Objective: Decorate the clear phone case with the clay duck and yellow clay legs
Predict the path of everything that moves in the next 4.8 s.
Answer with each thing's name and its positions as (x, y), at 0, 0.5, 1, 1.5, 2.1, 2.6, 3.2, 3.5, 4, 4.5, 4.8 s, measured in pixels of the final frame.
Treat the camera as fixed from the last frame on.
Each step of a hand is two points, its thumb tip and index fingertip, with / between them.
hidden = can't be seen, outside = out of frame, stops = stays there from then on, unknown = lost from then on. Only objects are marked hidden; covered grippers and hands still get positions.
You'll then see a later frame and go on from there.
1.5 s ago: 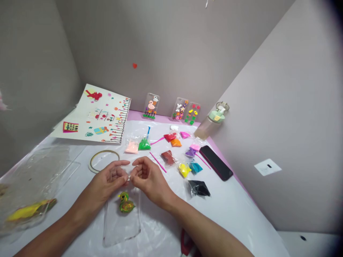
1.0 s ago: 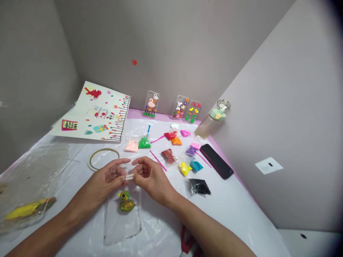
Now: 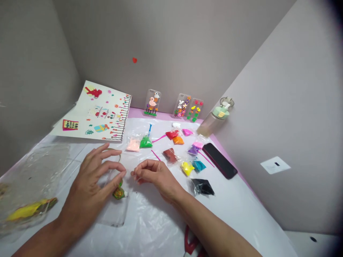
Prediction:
left hand: (122, 171)/(123, 171) (126, 176)/(128, 176) (125, 175)/(127, 176) (125, 174)/(126, 175) (126, 175)/(127, 173) (125, 175)/(128, 175) (125, 176)/(126, 179) (125, 175)/(127, 176) (124, 176)/(126, 178) (123, 176)/(124, 179) (124, 177)/(125, 180)
right hand: (134, 173)/(136, 174) (133, 180)/(135, 179) (132, 180)/(133, 179) (131, 182)/(133, 180) (132, 180)/(133, 179) (133, 179)/(133, 180) (130, 181)/(130, 183) (131, 179)/(132, 179) (133, 180)/(133, 183) (129, 182)/(130, 181) (126, 183)/(131, 179)

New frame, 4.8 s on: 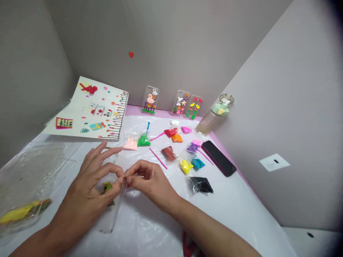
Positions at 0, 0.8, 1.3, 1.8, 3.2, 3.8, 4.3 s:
clear phone case: (111, 208) (110, 200) (110, 201) (108, 196) hidden hidden (114, 204)
left hand: (120, 177)/(121, 180) (120, 177)/(123, 176) (117, 174)/(116, 175) unknown
right hand: (122, 183)/(128, 179) (121, 182)/(129, 180) (122, 183)/(130, 180) (124, 181)/(130, 175) (125, 181)/(127, 178) (125, 183)/(127, 178) (140, 177)/(137, 168)

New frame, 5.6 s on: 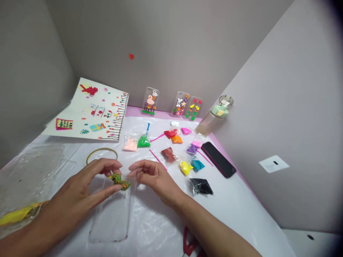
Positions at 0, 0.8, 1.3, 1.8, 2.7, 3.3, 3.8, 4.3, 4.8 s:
clear phone case: (114, 211) (113, 213) (119, 208) (114, 204) stops
green-yellow clay duck: (121, 182) (122, 178) (125, 176) (125, 173) (125, 173) (125, 174) (126, 175) (124, 171) (124, 172)
left hand: (118, 186)/(118, 166) (122, 180)/(123, 166) (119, 175)/(116, 158) (127, 175)/(122, 166) (127, 175)/(122, 165) (126, 173)/(122, 166) (128, 175)/(124, 164) (126, 170)/(121, 162) (126, 171)/(123, 163)
right hand: (134, 180)/(129, 170) (132, 182)/(128, 171) (123, 188)/(129, 170) (126, 186)/(131, 169) (127, 177)/(131, 171) (126, 181)/(130, 175) (129, 172)/(132, 174) (125, 183)/(129, 170) (127, 181)/(126, 172)

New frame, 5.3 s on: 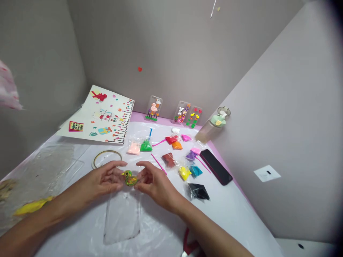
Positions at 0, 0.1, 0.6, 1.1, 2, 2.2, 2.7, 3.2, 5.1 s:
clear phone case: (124, 210) (128, 216) stops
green-yellow clay duck: (130, 178) (136, 187) stops
left hand: (126, 182)/(129, 166) (121, 185)/(127, 168) (103, 161)/(105, 156) unknown
right hand: (132, 189)/(134, 167) (137, 195)/(137, 173) (148, 185)/(147, 177) (153, 189)/(150, 184) (154, 187)/(151, 184) (154, 187)/(151, 184) (154, 187)/(150, 184) (154, 188)/(150, 185) (159, 184)/(156, 186)

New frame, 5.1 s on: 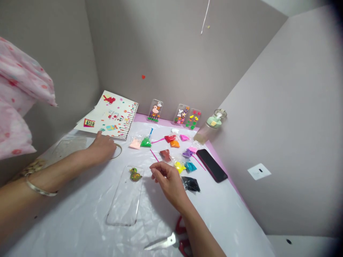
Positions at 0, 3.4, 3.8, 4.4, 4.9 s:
large yellow clay lump: hidden (58, 183) (97, 207) (115, 203) (110, 205)
right hand: (152, 169)/(150, 172) (63, 191)/(65, 184) (98, 217)/(95, 203) (112, 210)/(111, 194) (110, 213)/(106, 204)

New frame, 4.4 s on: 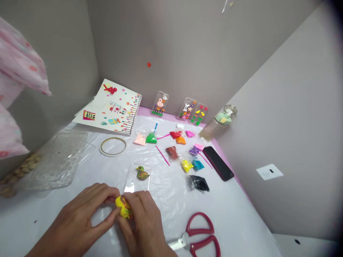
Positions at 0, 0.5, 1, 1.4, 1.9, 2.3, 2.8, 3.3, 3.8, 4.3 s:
large yellow clay lump: (124, 207) (119, 209) (122, 207) (126, 219) (109, 226) (106, 199) stops
small yellow clay piece: hidden hidden hidden (94, 180) (117, 180) (128, 162) (141, 182) (142, 176) stops
left hand: (114, 207)/(117, 197) (107, 203)/(107, 203) (117, 209)/(117, 212) (104, 189)/(101, 184) (118, 182)/(118, 175) (130, 152)/(125, 167) (143, 174)/(138, 185) (143, 177)/(142, 176) (139, 180)/(147, 176) (140, 180)/(142, 179)
right hand: (120, 214)/(119, 197) (119, 217)/(114, 209) (121, 214)/(117, 201) (117, 219)/(116, 215) (93, 237)/(95, 230) (111, 199)/(112, 189) (137, 186)/(136, 174) (145, 179)/(141, 178) (144, 179)/(141, 177) (140, 181)/(144, 176)

